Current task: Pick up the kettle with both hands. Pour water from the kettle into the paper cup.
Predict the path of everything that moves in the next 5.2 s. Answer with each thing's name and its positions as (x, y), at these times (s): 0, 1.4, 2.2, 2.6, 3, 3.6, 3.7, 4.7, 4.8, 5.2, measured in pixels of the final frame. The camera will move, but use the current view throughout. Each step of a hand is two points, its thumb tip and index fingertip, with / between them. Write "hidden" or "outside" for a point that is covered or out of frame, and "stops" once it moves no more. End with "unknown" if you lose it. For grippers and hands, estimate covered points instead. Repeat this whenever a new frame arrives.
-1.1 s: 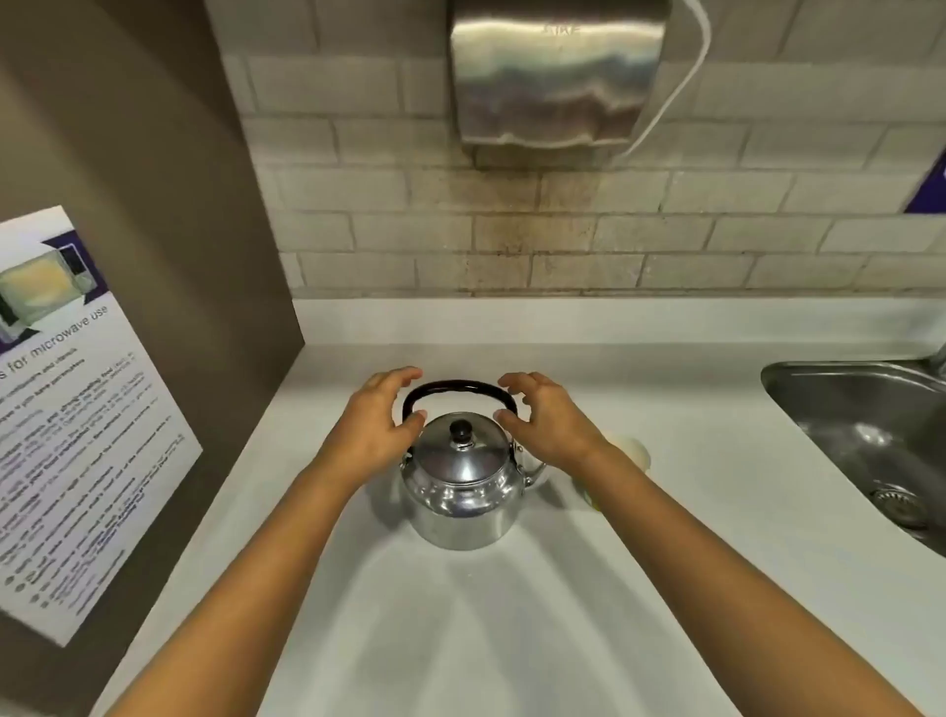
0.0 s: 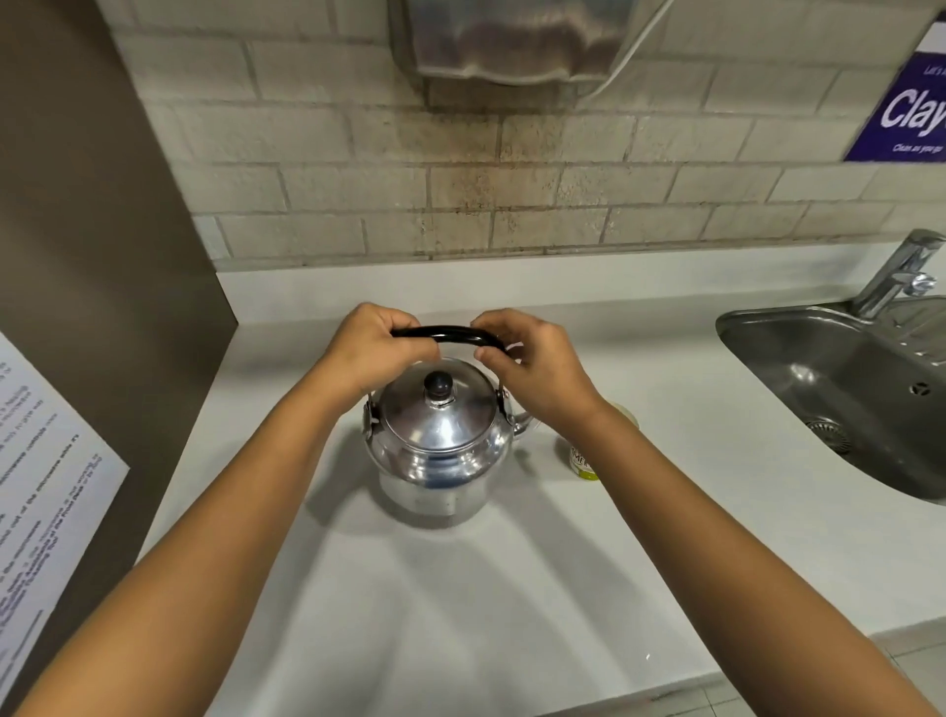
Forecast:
silver kettle with black handle: (439, 429) (499, 413) (518, 388) (517, 381) (515, 378) (515, 374) stops
left hand: (433, 353)/(429, 359) (527, 340)/(520, 347) (572, 326)/(550, 328) (583, 321)/(558, 324) (581, 319)/(555, 321) (585, 316)/(558, 318) stops
right hand: (478, 350)/(469, 325) (515, 457)/(536, 421) (522, 444)/(543, 412) (520, 437)/(543, 409) (516, 434)/(540, 408) (515, 429)/(541, 404) stops

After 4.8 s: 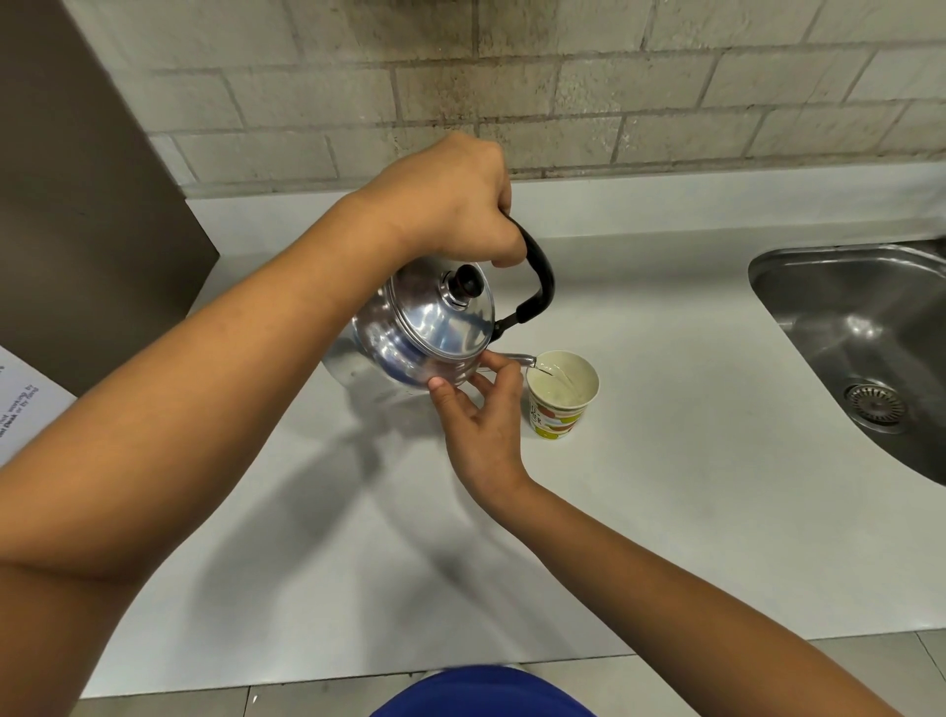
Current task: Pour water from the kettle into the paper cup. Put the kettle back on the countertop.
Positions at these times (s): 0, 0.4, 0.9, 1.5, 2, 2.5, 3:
silver kettle with black handle: (426, 319) (427, 319) (428, 324) (399, 347) (379, 381) (371, 395) (366, 404)
left hand: (510, 253)/(480, 249) (511, 254)/(482, 250) (516, 257)/(480, 250) (431, 267)/(421, 277) (371, 314)/(365, 324) (359, 331)/(353, 338) (350, 338)/(342, 341)
right hand: (431, 381)/(469, 353) (432, 380)/(469, 354) (431, 383)/(470, 358) (418, 403)/(455, 366) (405, 428)/(435, 385) (403, 441)/(431, 397) (402, 441)/(426, 402)

